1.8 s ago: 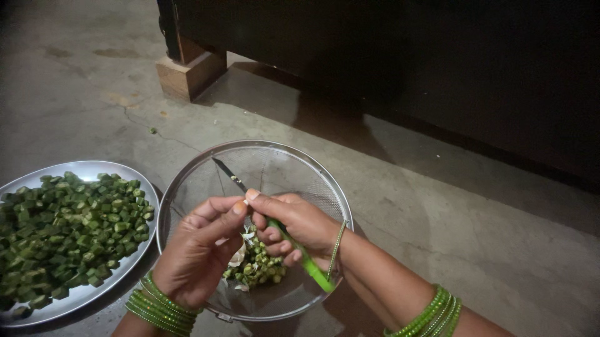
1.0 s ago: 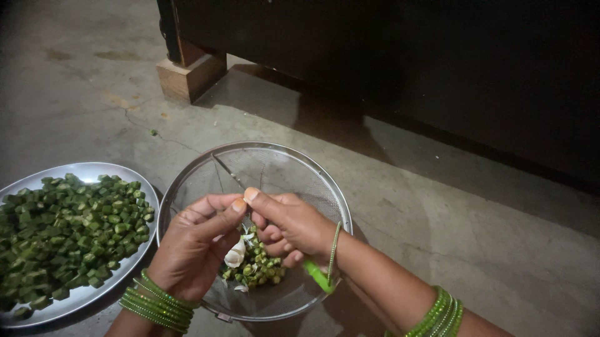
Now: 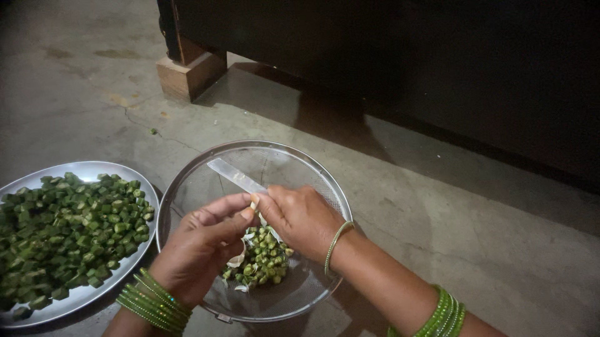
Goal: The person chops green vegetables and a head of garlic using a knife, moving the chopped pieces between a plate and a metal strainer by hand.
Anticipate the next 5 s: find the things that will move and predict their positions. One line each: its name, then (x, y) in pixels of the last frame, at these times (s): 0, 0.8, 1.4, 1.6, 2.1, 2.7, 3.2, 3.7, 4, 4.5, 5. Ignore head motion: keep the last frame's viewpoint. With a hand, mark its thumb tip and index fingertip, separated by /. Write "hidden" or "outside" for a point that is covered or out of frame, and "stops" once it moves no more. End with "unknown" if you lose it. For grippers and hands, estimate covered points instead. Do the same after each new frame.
green-handled knife: (276, 200) (280, 212) (269, 206) (267, 206) (266, 210) (280, 202) (272, 204) (280, 200) (278, 203) (278, 200) (281, 198)
garlic clove: (254, 202) (232, 200) (242, 196) (244, 199) (242, 197) (243, 198) (244, 201) (245, 206) (244, 204) (245, 205) (249, 207)
left hand: (246, 213)/(257, 202) (231, 210)/(235, 197) (238, 209)/(246, 202) (243, 206)/(252, 198) (241, 206)/(247, 203) (239, 204)/(241, 205) (229, 199)/(238, 200) (232, 209)/(238, 201) (234, 204)/(237, 199) stops
right hand: (256, 198)/(270, 212) (261, 218)/(265, 211) (255, 196)/(256, 222) (254, 198)/(256, 224) (251, 197)/(265, 232) (254, 205)/(252, 208) (251, 208)/(259, 205) (255, 207)/(253, 209) (254, 204)/(251, 211) (259, 207)/(256, 208) (256, 201)/(254, 207)

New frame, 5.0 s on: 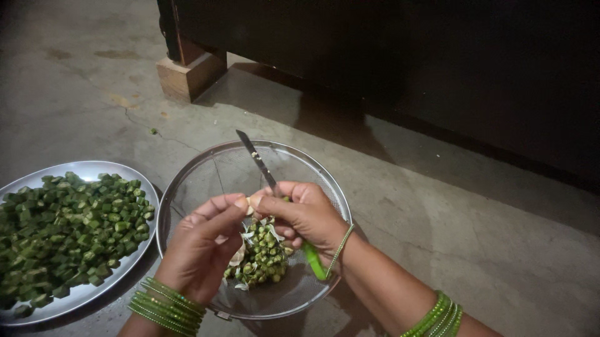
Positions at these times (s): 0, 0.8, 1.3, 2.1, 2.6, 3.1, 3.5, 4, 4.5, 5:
green-handled knife: (282, 198) (281, 198) (285, 196) (279, 207) (223, 225) (164, 246) (127, 274) (153, 269) (158, 264) (162, 262)
garlic clove: (250, 206) (253, 201) (227, 204) hidden hidden hidden hidden hidden hidden hidden
left hand: (238, 206)/(242, 199) (241, 201)/(251, 205) (220, 205)/(229, 203) (192, 196)/(206, 185) (101, 265)/(115, 250) (106, 281)/(125, 269) (112, 273)/(133, 264) (115, 276)/(132, 259) (111, 268)/(126, 255) (120, 268)/(120, 260)
right hand: (257, 200)/(255, 206) (258, 197)/(260, 210) (267, 199)/(267, 205) (254, 213)/(258, 212) (194, 243)/(199, 235) (137, 258)/(131, 251) (110, 285)/(100, 271) (147, 276)/(134, 262) (144, 275)/(139, 264) (144, 272)/(141, 260)

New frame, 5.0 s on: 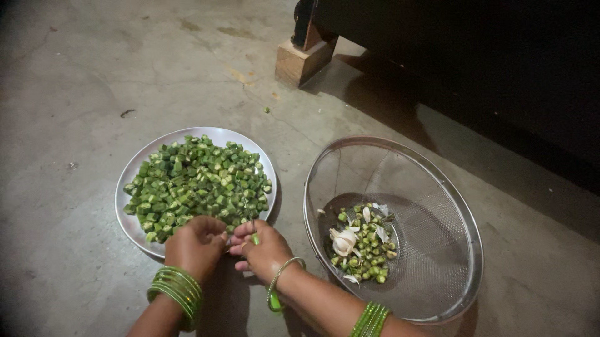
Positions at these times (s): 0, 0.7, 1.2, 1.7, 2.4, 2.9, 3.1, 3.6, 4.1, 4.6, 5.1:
green-handled knife: (255, 239) (256, 238) (255, 233) (266, 202) (395, 201) (311, 216) (270, 237) (263, 250) (265, 254) (266, 254) (269, 251)
left hand: (219, 236)/(219, 229) (221, 239)/(228, 232) (221, 235)/(229, 229) (234, 187)/(233, 182) (357, 210)/(366, 187) (248, 206)/(243, 202) (182, 244)/(174, 243) (168, 258)/(167, 245) (193, 264)/(199, 248) (199, 276)/(189, 277) (189, 248)/(184, 246)
right hand: (240, 245)/(237, 233) (242, 244)/(238, 232) (239, 236)/(236, 224) (247, 203)/(244, 186) (375, 199)/(371, 183) (290, 216)/(282, 201) (250, 242)/(240, 231) (247, 256)/(239, 250) (247, 261)/(241, 254) (253, 259)/(243, 253) (254, 255)/(245, 247)

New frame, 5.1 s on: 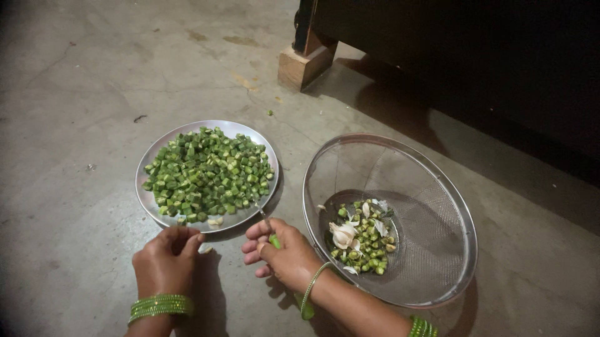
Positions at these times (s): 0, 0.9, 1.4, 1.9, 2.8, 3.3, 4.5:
green-handled knife: (274, 239) (273, 238) (273, 238) (273, 235) (359, 192) (394, 206) hidden
head of garlic: (343, 235) (343, 235) (343, 235) (343, 235) (343, 235) (343, 235) (337, 216)
garlic clove: (206, 250) (206, 220) (204, 228) (204, 228) (204, 228) (204, 228) hidden
left hand: (198, 236)/(193, 235) (202, 212)/(185, 219) (218, 254)/(206, 230) (217, 247)/(209, 242) (226, 224)/(207, 235) (375, 191)/(371, 184) (335, 214)/(327, 203)
right hand: (259, 242)/(251, 236) (258, 242)/(250, 236) (256, 241)/(250, 234) (258, 238)/(249, 232) (337, 194)/(331, 186) (378, 210)/(373, 205) (366, 238)/(368, 227)

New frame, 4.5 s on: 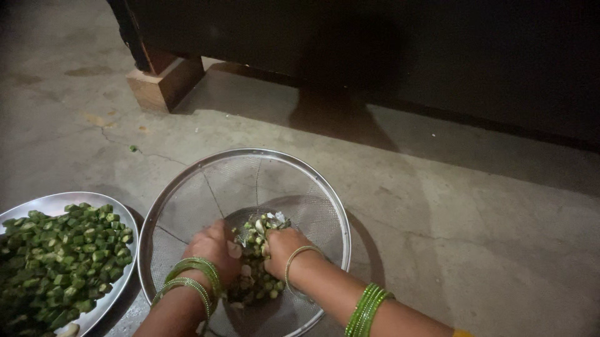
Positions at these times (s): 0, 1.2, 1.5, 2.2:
green-handled knife: hidden (259, 242) (257, 222) (244, 182)
head of garlic: (233, 249) (208, 223) (211, 210) (217, 201)
left hand: (230, 248)/(223, 237) (217, 218)/(217, 213) (219, 206)/(221, 205) (219, 175)/(233, 176)
right hand: (270, 263)/(274, 248) (263, 253)/(253, 240) (250, 233)/(251, 224) (205, 206)/(223, 188)

